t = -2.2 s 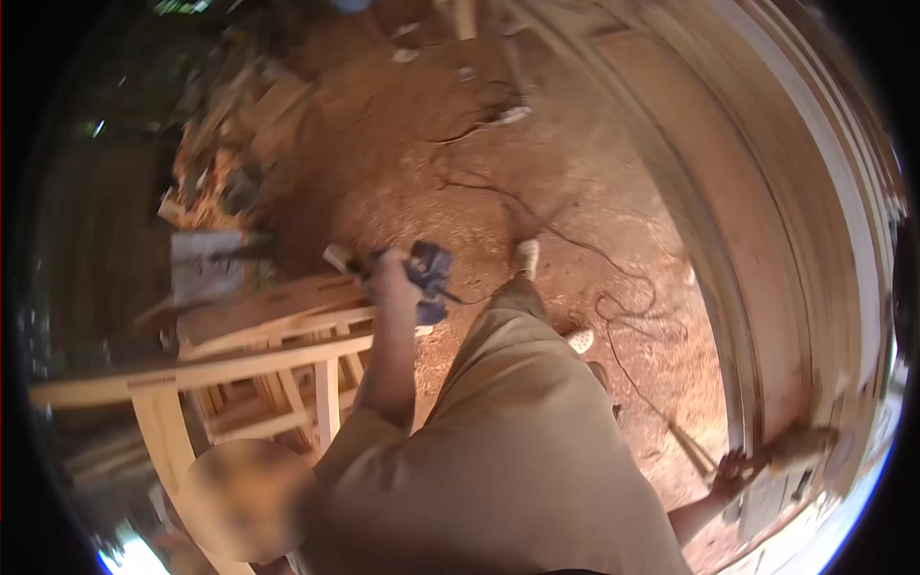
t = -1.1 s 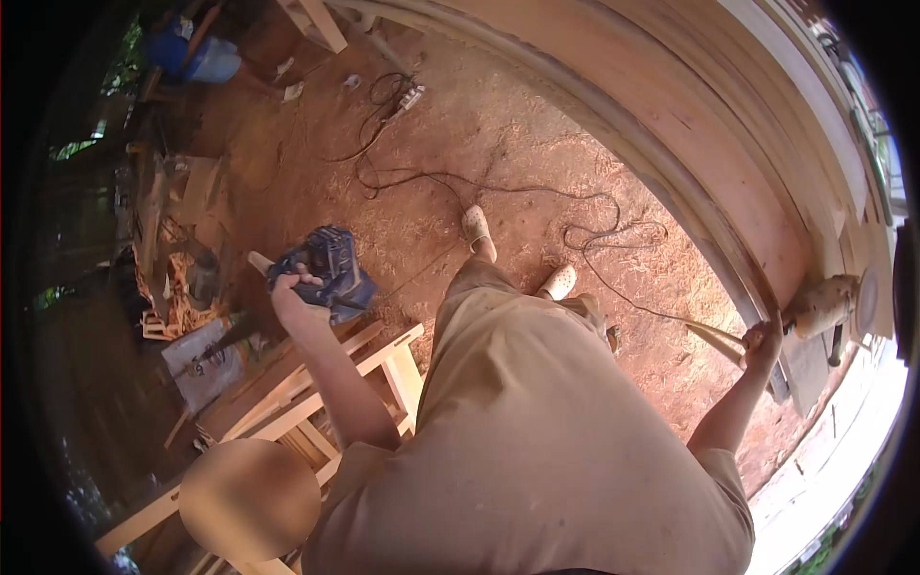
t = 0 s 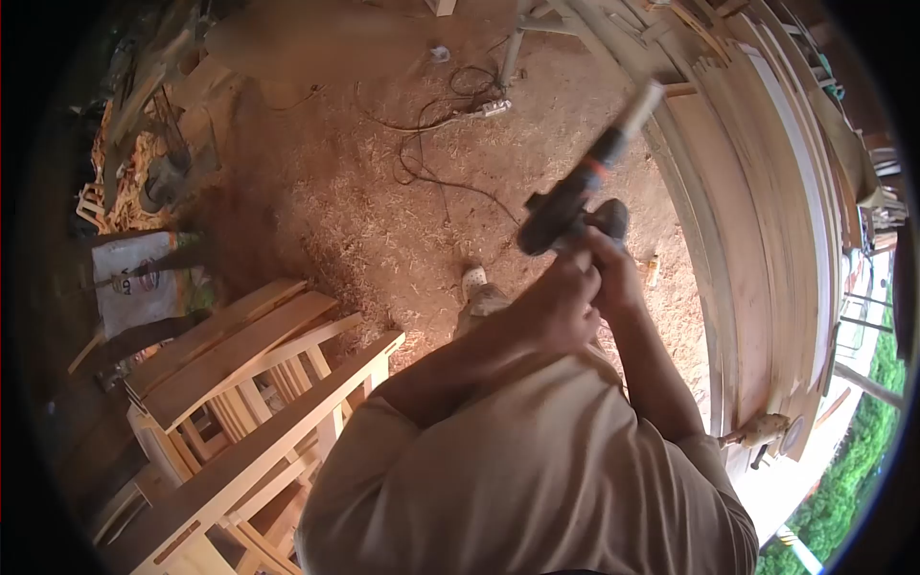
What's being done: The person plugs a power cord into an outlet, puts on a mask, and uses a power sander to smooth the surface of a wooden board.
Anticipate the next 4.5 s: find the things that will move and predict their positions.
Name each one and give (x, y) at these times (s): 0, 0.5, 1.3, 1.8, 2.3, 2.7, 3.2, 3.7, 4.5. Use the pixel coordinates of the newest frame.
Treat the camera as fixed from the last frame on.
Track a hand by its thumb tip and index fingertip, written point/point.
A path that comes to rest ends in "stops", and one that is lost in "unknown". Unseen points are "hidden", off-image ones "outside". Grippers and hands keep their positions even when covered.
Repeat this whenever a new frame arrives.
blue electric blower: (572, 204) (838, 354) (643, 294) (585, 167) (513, 146) (473, 137) (476, 141) (480, 148) (483, 147)
blower cord with white plug: (575, 262) (523, 248) outside outside (435, 37) (476, 71) (488, 111) stops
left hand: (593, 298)/(596, 274) (521, 246)/(513, 245) outside outside unknown
right hand: (591, 227)/(580, 220) (844, 445)/(849, 405) (668, 310)/(655, 314) (610, 198)/(600, 192) unknown

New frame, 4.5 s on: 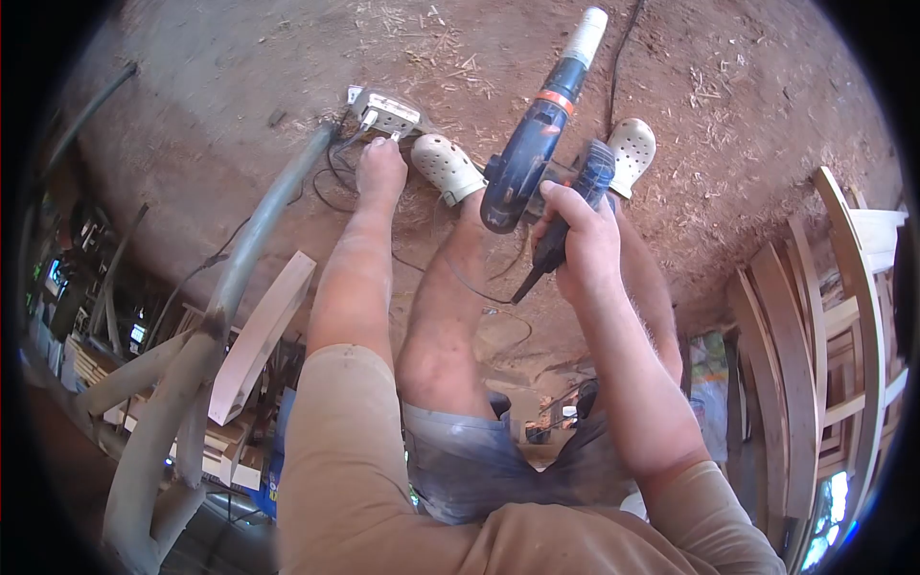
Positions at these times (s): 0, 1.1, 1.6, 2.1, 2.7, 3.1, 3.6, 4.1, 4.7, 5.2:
blue electric blower: (538, 165) (528, 161) (528, 164) (525, 162) (520, 173) (526, 185) (513, 171) (512, 160) (509, 154) (512, 152)
blower cord with white plug: (394, 138) (401, 132) (406, 127) (399, 129) (389, 160) (386, 142) (390, 126) (391, 121) (383, 152) (377, 124)
left hand: (394, 142)/(390, 148) (403, 138)/(401, 142) (415, 131)/(406, 134) (406, 137)/(404, 138) (391, 161)/(385, 169) (381, 145)/(382, 156) (388, 117)/(396, 122) (384, 118)/(388, 119) (384, 139)/(374, 150) (378, 120)/(379, 134)
right hand: (550, 180)/(558, 185) (577, 160)/(550, 177) (560, 161)/(544, 183) (556, 163)/(544, 194) (565, 169)/(545, 183) (566, 175)/(550, 194) (561, 164)/(537, 182) (538, 160)/(530, 187) (543, 151)/(527, 172) (546, 148)/(529, 171)

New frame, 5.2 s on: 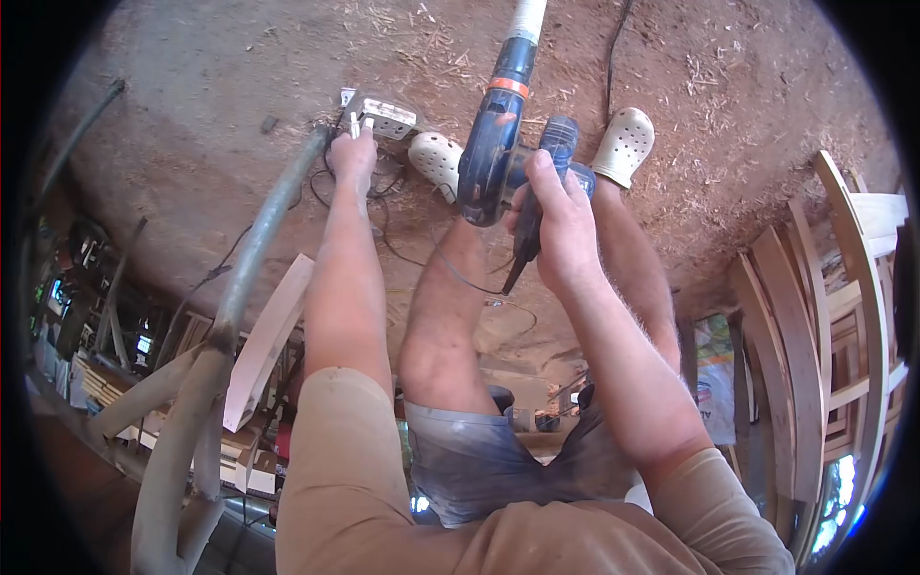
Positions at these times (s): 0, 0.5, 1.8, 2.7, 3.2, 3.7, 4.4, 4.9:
blue electric blower: (506, 155) (505, 156) (502, 158) (508, 158) (505, 153) (516, 151) (521, 151) (530, 148)
blower cord with white plug: (368, 126) (358, 148) (366, 116) (366, 122) (372, 119) (404, 105) (455, 178) (409, 156)
sander cord with white adapter plug: (354, 125) (377, 145) (451, 122) (451, 122) (451, 122) (442, 100) (465, 170) (421, 147)
left hand: (369, 123)/(370, 136) (370, 143)/(366, 161) (371, 116)/(370, 124) (366, 118)/(365, 133) (359, 123)/(371, 128) (435, 110)/(429, 109) (471, 172)/(465, 187) (430, 157)/(421, 170)
right hand: (540, 150)/(525, 172) (541, 148)/(525, 172) (535, 152)/(521, 178) (538, 153)/(528, 180) (545, 148)/(525, 172) (562, 142)/(540, 162) (568, 142)/(549, 161) (581, 141)/(558, 164)

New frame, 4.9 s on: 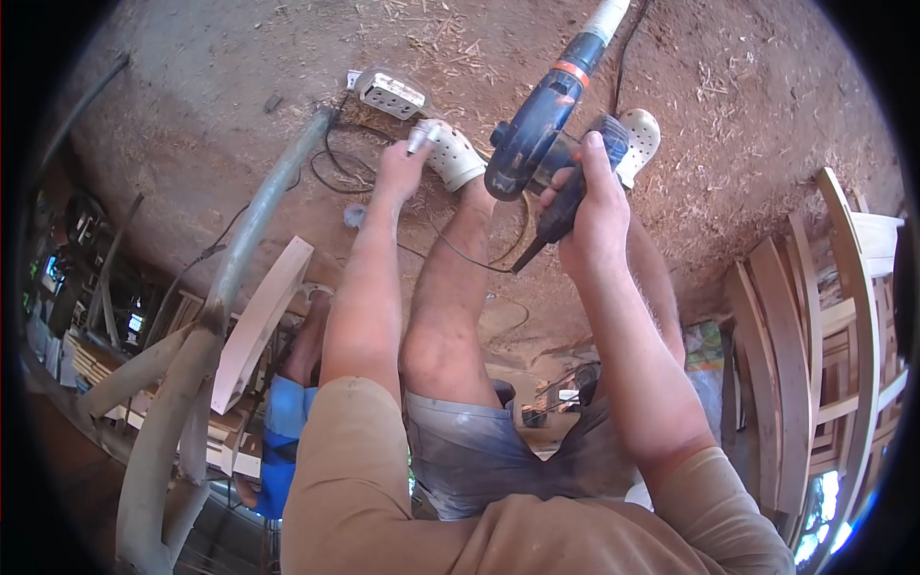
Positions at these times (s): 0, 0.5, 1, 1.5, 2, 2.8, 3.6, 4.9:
blue electric blower: (543, 139) (541, 140) (534, 140) (538, 139) (516, 152) outside (158, 565) (116, 540)
blower cord with white plug: (415, 141) (378, 125) (384, 108) (393, 106) (377, 109) (369, 141) stops
sander cord with white adapter plug: (430, 132) (387, 114) (391, 98) (399, 97) (382, 98) (379, 115) stops
left hand: (436, 143)/(426, 156) (389, 117)/(379, 134) (387, 113)/(382, 115) (396, 114)/(393, 115) (383, 114)/(375, 127) (409, 429)/(395, 404) (269, 504)/(269, 495) (304, 395)/(325, 386)
right hand: (595, 136)/(570, 157) (593, 137)/(571, 152) (584, 135)/(562, 153) (593, 135)/(563, 152) (590, 155)/(553, 177) outside outside outside

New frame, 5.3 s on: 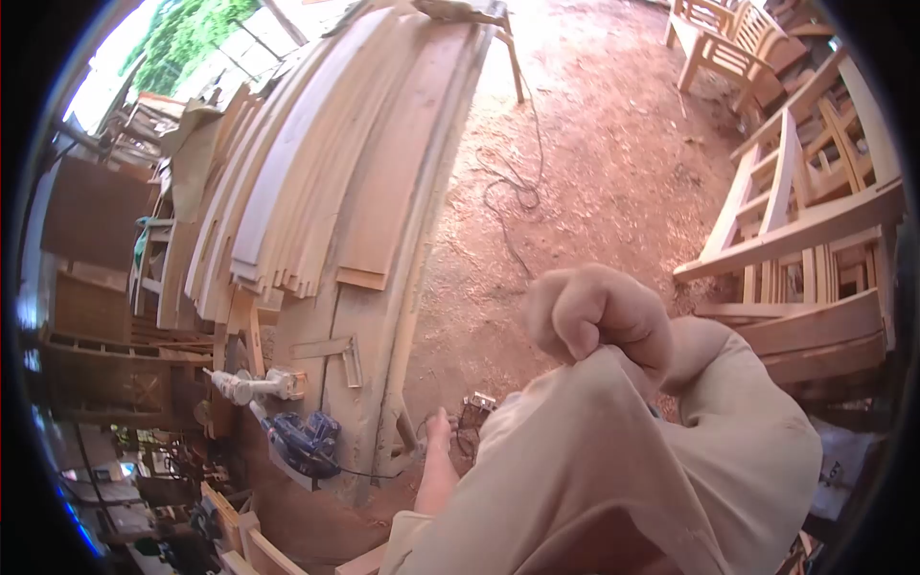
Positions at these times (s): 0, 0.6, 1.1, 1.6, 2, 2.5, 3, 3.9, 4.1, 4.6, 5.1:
yellow disc sander: (457, 10) (457, 10) (457, 10) (457, 10) (441, 1) (453, 3) (457, 12) outside (472, 9) (462, 9) (411, 72)
left hand: (441, 403)/(451, 411) (472, 331)/(481, 343) (434, 116)/(437, 130) (417, 104)/(409, 124) (445, 92)/(422, 98) (444, 80)/(421, 92) outside (459, 26)/(453, 36) (478, 53)/(471, 63) (462, 53)/(458, 63) (419, 139)/(416, 149)
right hand: (563, 394)/(568, 371) (679, 27)/(650, 30) (570, 106)/(574, 110) (509, 31)/(516, 33) (485, 29)/(486, 28) (507, 22)/(509, 19) (505, 26)/(504, 25) (535, 7)/(521, 19) (538, 12)/(524, 23) (521, 10)/(512, 17) (458, 53)/(466, 68)

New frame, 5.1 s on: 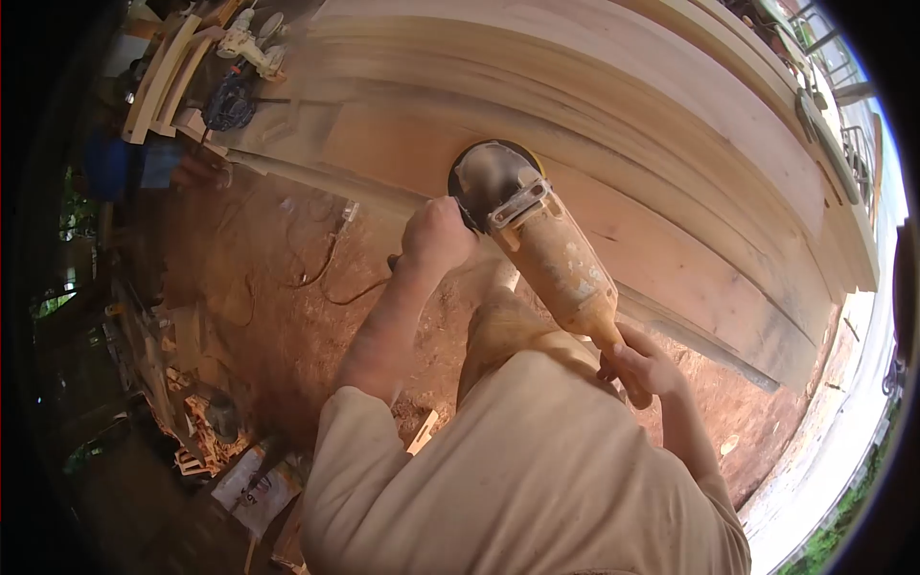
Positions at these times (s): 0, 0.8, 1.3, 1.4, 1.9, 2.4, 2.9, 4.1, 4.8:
yellow disc sander: (549, 254) (384, 149) (531, 227) (564, 247) (684, 332) (737, 357) (754, 380) (589, 295) (378, 171)
left hand: (466, 225)/(457, 218) (332, 152)/(326, 147) (432, 185)/(422, 176) (460, 194)/(448, 187) (609, 243)/(592, 228) (694, 269)/(686, 251) (735, 293)/(730, 275) (547, 193)/(522, 193) (356, 105)/(336, 122)
right hand: (614, 340)/(597, 334) (430, 208)/(442, 221) (568, 317)/(560, 316) (592, 340)/(582, 334) (659, 409)/(644, 394) (690, 429)/(674, 420) (713, 440)/(696, 433) (607, 367)/(591, 365) (421, 249)/(423, 245)

